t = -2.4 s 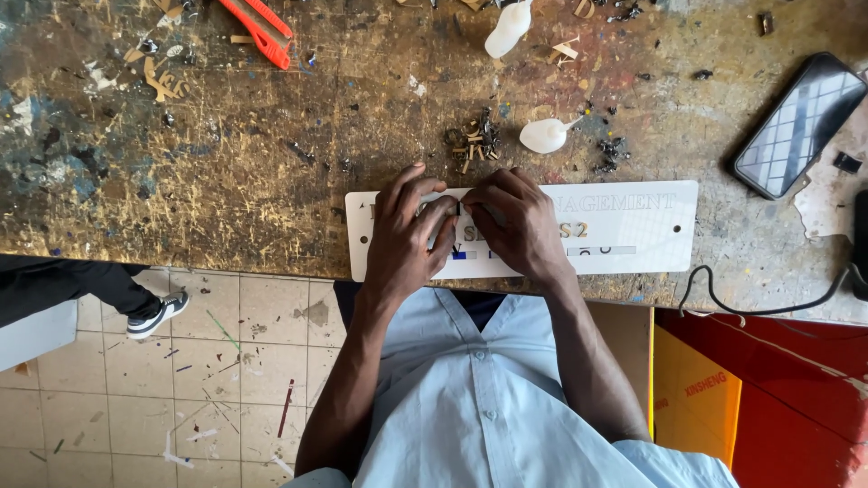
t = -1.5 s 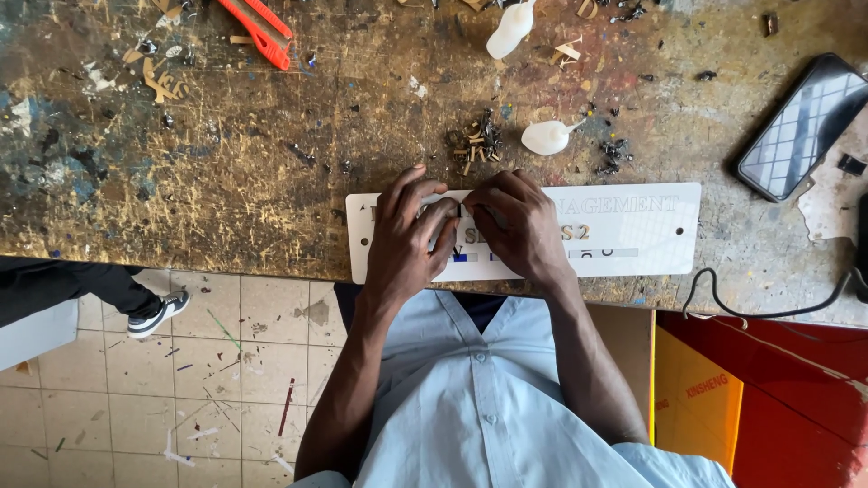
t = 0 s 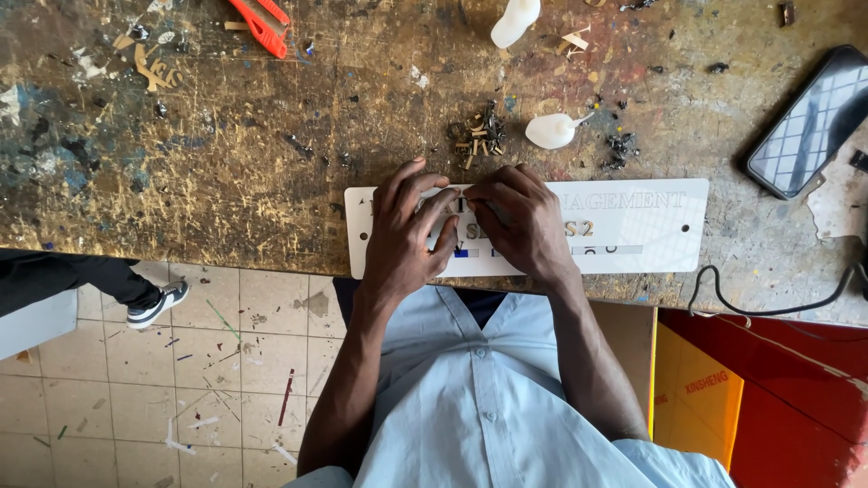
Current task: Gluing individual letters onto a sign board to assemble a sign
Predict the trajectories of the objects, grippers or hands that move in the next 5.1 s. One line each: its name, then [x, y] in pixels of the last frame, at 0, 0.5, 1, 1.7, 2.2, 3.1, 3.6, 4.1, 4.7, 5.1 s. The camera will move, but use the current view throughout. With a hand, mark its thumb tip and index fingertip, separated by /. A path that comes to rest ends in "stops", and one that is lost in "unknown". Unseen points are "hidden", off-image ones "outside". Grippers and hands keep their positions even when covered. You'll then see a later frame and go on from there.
white squeeze glue bottle with nozzle: [551, 130] [551, 130] [551, 130] [551, 130] [554, 134] [566, 163] [560, 164] [584, 185] [555, 195] [555, 196]
small gold letter I: hidden hidden [418, 241] hidden hidden [416, 225] [427, 227] [441, 230] [449, 216] [447, 214]
left hand: [454, 217]/[457, 196] [439, 217]/[442, 183] [398, 238]/[402, 232] [437, 246]/[428, 235] [411, 233]/[426, 233] [414, 234]/[422, 204] [430, 241]/[428, 213] [444, 242]/[441, 218] [451, 224]/[449, 203] [446, 222]/[447, 201]
right hand: [470, 199]/[466, 197] [474, 197]/[467, 198] [473, 200]/[466, 199] [587, 172]/[613, 157] [536, 137]/[556, 119] [548, 177]/[574, 134] [542, 179]/[577, 134] [575, 201]/[591, 174] [553, 202]/[562, 190] [544, 200]/[558, 191]

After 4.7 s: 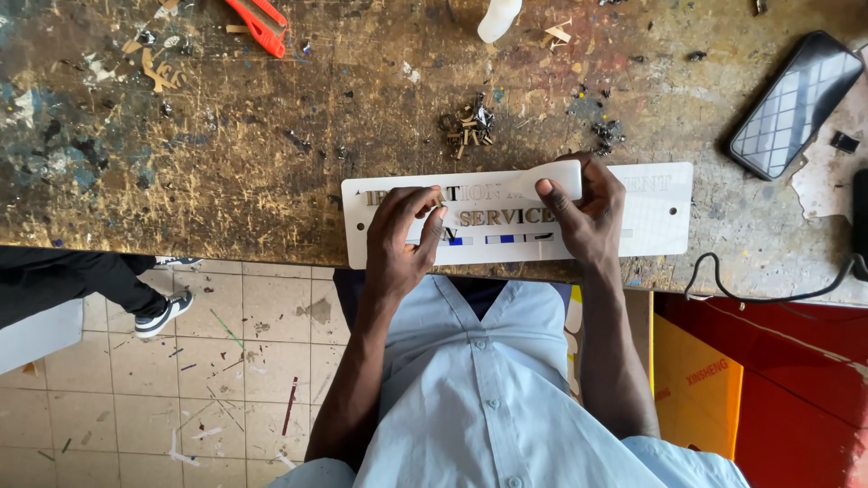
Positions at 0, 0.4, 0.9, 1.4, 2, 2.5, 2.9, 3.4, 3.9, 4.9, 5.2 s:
white squeeze glue bottle with nozzle: [545, 182] [544, 182] [545, 182] [543, 183] [546, 185] [544, 187] [558, 181] [589, 159] [550, 125] stops
small gold letter I: [441, 201] [439, 198] [436, 196] [434, 198] [438, 196] [439, 197] [441, 197] [439, 198] [443, 198] [462, 224] [463, 215]
left hand: [444, 209]/[440, 187] [439, 207]/[439, 186] [433, 204]/[438, 180] [435, 206]/[435, 182] [435, 204]/[441, 180] [437, 206]/[442, 182] [440, 206]/[443, 182] [440, 207]/[443, 184] [441, 207]/[446, 185] [455, 233]/[468, 212] [461, 229]/[457, 197]
right hand: [542, 186]/[551, 176] [532, 184]/[546, 177] [533, 183]/[546, 178] [537, 185]/[549, 179] [540, 187]/[551, 182] [537, 192]/[549, 183] [552, 184]/[560, 169] [564, 168]/[584, 131] [528, 136]/[545, 98] [467, 231]/[471, 205] [472, 224]/[470, 207]

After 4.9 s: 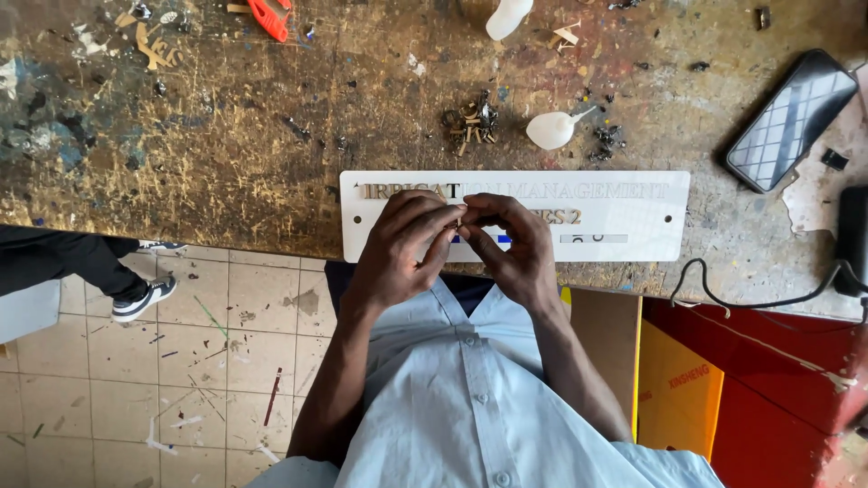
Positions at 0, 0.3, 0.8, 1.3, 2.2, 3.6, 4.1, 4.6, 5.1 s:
small gold letter I: [460, 222] [461, 213] [486, 194] [465, 190] stops
left hand: [452, 231]/[467, 210] [458, 228]/[456, 194] [454, 211]/[458, 185] [446, 196]/[451, 180] [449, 198]/[457, 187] [448, 201]/[461, 192] [447, 200]/[461, 192] [454, 201]/[461, 192] [460, 198]/[461, 190]
right hand: [464, 229]/[469, 203] [470, 223]/[468, 206] [492, 199]/[488, 184] [470, 196]/[470, 183] [469, 197]/[468, 183] [471, 196]/[467, 183] [470, 196]/[468, 180] [472, 196]/[468, 183] [481, 194]/[471, 179]

